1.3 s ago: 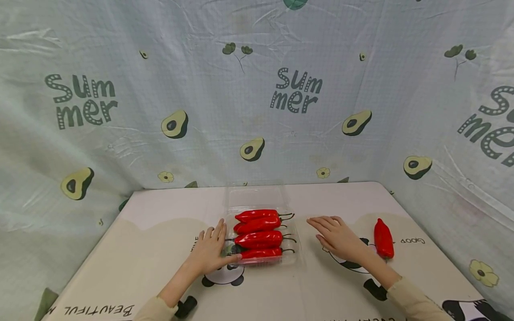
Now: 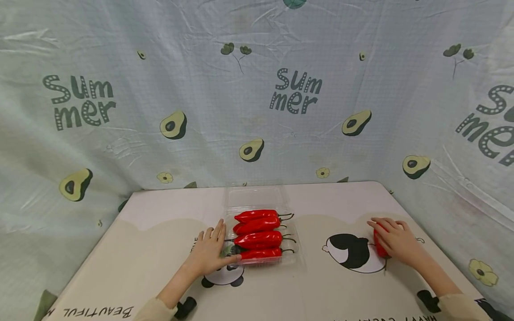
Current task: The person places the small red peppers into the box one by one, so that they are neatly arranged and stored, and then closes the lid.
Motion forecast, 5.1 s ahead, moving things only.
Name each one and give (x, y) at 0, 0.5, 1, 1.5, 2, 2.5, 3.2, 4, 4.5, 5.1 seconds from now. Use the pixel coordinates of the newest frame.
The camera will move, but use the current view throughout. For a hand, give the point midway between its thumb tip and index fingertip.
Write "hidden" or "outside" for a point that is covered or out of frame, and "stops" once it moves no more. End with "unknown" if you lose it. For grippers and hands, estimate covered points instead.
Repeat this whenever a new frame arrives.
small red pepper: (380, 242) (381, 240) (380, 239) (378, 237) (376, 236) (376, 235) (371, 231) (355, 227) (347, 225) (334, 224)
right hand: (367, 228) (375, 233) (371, 237) (368, 239) (371, 239) (374, 237) (368, 236) (354, 229) (347, 228) (331, 226)

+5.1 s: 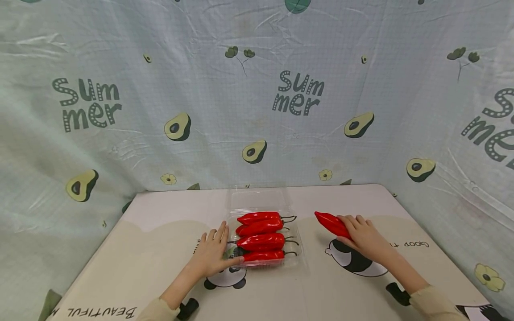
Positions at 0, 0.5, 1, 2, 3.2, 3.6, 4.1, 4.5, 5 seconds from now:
small red pepper: (334, 225) (321, 224) (308, 225) (285, 232) (263, 247) (259, 249) (258, 252) stops
right hand: (334, 229) (322, 227) (311, 228) (287, 233) (267, 250) (263, 251) stops

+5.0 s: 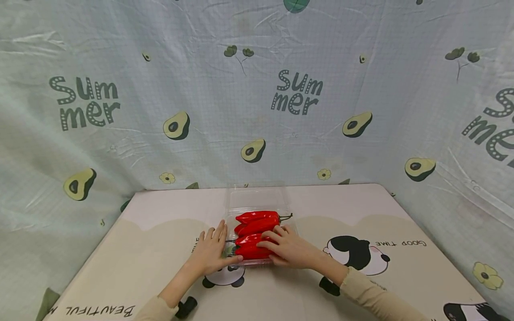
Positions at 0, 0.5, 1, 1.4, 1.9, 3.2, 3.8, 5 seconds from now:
right hand: (260, 252) (260, 253) (262, 251) (275, 233) (291, 210) (289, 203) stops

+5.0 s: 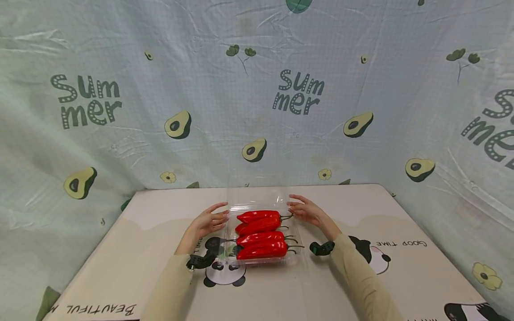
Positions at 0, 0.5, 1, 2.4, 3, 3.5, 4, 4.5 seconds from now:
left hand: (223, 209) (221, 206) (221, 207) (216, 199) (221, 208) (222, 210) (221, 212) (219, 205)

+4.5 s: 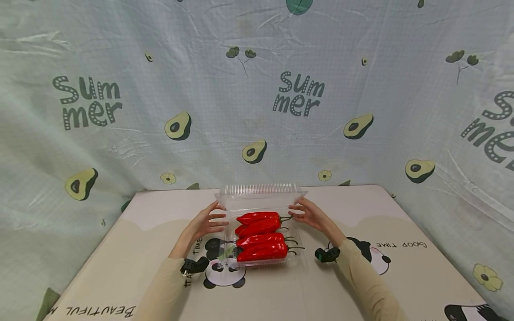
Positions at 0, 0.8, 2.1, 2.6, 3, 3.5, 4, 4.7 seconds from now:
left hand: (219, 206) (220, 210) (219, 238) (218, 249) (219, 253) (221, 256) (222, 260) (224, 264)
right hand: (293, 202) (292, 204) (301, 222) (304, 230) (303, 237) (303, 242) (299, 251) (300, 257)

